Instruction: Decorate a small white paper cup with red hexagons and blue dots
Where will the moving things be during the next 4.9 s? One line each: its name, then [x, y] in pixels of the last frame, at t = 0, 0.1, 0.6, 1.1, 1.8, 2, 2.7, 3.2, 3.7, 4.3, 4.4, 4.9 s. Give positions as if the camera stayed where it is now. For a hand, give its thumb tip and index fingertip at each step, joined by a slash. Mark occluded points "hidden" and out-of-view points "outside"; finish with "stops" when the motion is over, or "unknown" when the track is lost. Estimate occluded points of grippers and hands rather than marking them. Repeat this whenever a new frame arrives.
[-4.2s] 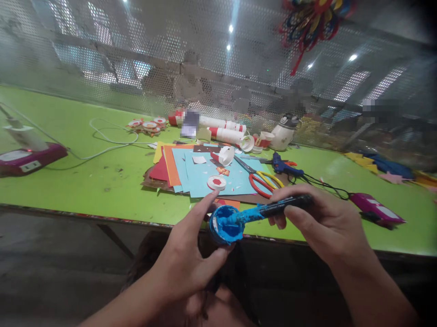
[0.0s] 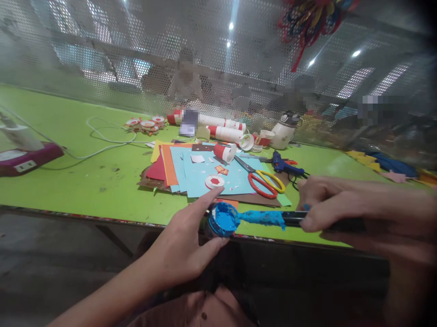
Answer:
small jar of blue paint: [223, 222] [224, 222] [223, 217] [218, 216] [217, 210] [217, 209] [224, 191] [236, 163] stops
black marker with blue-painted tip: [292, 219] [286, 210] [263, 200] [267, 199] [277, 205] [288, 205] [308, 187] [294, 147] [280, 144] [276, 143] [271, 145] [257, 150]
left hand: [219, 235]/[222, 189] [220, 236]/[221, 189] [222, 230]/[220, 187] [217, 228]/[217, 188] [218, 223]/[213, 181] [219, 221]/[214, 181] [225, 203]/[223, 168] [237, 171]/[240, 146] [238, 171]/[240, 149] [220, 166]/[220, 147] [214, 176]/[214, 155] [215, 190]/[222, 167]
right hand: [320, 231]/[306, 225] [310, 223]/[298, 216] [276, 192]/[271, 190] [281, 191]/[280, 192] [290, 208]/[286, 199] [301, 205]/[300, 197] [321, 189]/[324, 179] [316, 129]/[314, 146] [297, 127]/[297, 144] [289, 128]/[286, 140] [280, 131]/[280, 143] [261, 133]/[261, 145]

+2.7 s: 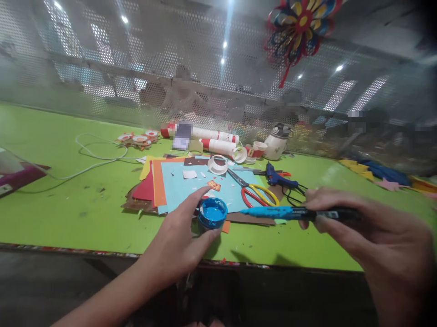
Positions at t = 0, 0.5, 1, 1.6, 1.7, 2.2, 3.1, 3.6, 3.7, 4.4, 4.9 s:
small jar of blue paint: [213, 213] [228, 180] stops
black marker with blue-painted tip: [297, 213] [283, 165] [270, 160] [265, 160] [260, 162] [246, 167] [241, 176] [233, 189] [232, 189] [227, 191] [226, 192]
white paper cup base with red hexagon: [206, 200] [206, 200] [206, 200] [206, 200] [206, 200] [206, 200] [207, 207] stops
left hand: [214, 227]/[212, 188] [228, 188]/[231, 162] [230, 187]/[232, 163] [210, 184]/[211, 163] [204, 195]/[205, 171] [206, 210]/[214, 183] [206, 216]/[210, 183] [207, 221]/[211, 183] stops
right hand: [310, 215]/[311, 205] [303, 149]/[303, 164] [285, 144]/[286, 161] [277, 146]/[275, 157] [268, 149]/[269, 161] [250, 151]/[250, 163] [244, 173]/[243, 172] [230, 192]/[228, 187] [229, 192]/[228, 188] [224, 196]/[223, 190] [223, 195]/[222, 190]

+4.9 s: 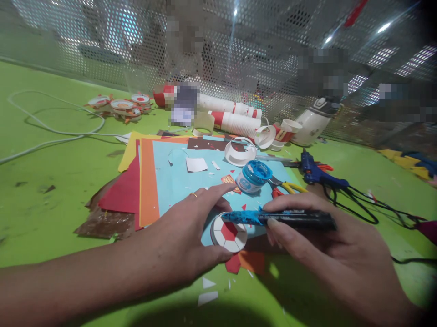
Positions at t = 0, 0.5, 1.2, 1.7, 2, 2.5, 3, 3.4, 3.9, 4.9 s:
right hand: [268, 222]/[267, 215] [268, 221]/[267, 216] [277, 220]/[275, 215] [273, 219]/[271, 212] [271, 220]/[269, 213] [277, 216]/[275, 209] [277, 216]/[275, 213] [273, 215]/[273, 210] [271, 217]/[270, 213] [273, 216]/[274, 212]

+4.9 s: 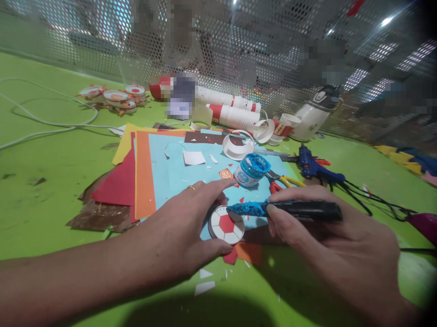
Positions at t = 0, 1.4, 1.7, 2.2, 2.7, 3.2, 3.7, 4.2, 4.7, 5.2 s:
right hand: [271, 207]/[271, 203] [274, 210]/[275, 209] [268, 213]/[270, 208] [265, 213]/[267, 208] [273, 208]/[273, 206] [275, 206]/[275, 207] [269, 207]/[271, 207] [268, 207]/[268, 210] [278, 199]/[280, 205] [270, 201]/[273, 205]

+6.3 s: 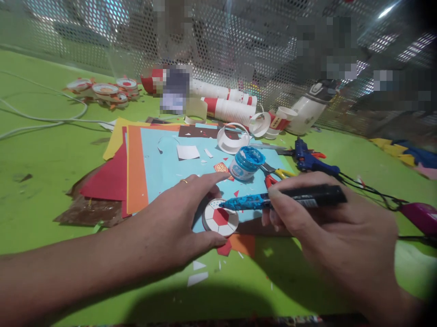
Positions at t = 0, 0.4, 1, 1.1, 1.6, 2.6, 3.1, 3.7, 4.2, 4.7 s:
black marker with blue-painted tip: [281, 199] [274, 200] [271, 200] [271, 201] [290, 196] [272, 197] [303, 176] [344, 150] [300, 143] [304, 139]
left hand: [221, 232]/[226, 177] [222, 231]/[229, 177] [221, 232]/[228, 177] [221, 233]/[228, 177] [221, 233]/[226, 178] [223, 232]/[227, 177] [222, 232]/[225, 177] [222, 230]/[225, 181] [226, 222]/[228, 179] [224, 222]/[227, 183]
right hand: [270, 190]/[274, 198] [262, 193]/[266, 198] [260, 196]/[263, 197] [259, 198]/[262, 198] [275, 190]/[277, 192] [260, 191]/[265, 195] unknown

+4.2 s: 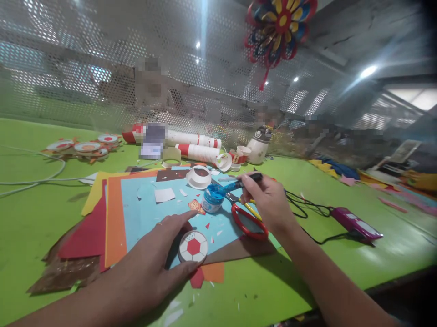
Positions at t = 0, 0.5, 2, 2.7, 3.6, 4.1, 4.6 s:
black marker with blue-painted tip: [240, 183] [240, 181] [246, 181] [253, 189] [252, 189] [259, 194] [256, 185]
right hand: [242, 176]/[239, 183] [240, 173]/[240, 183] [250, 178]/[249, 177] [256, 193]/[252, 187] [257, 193]/[252, 186] [272, 199]/[263, 196] [266, 188]/[261, 181]

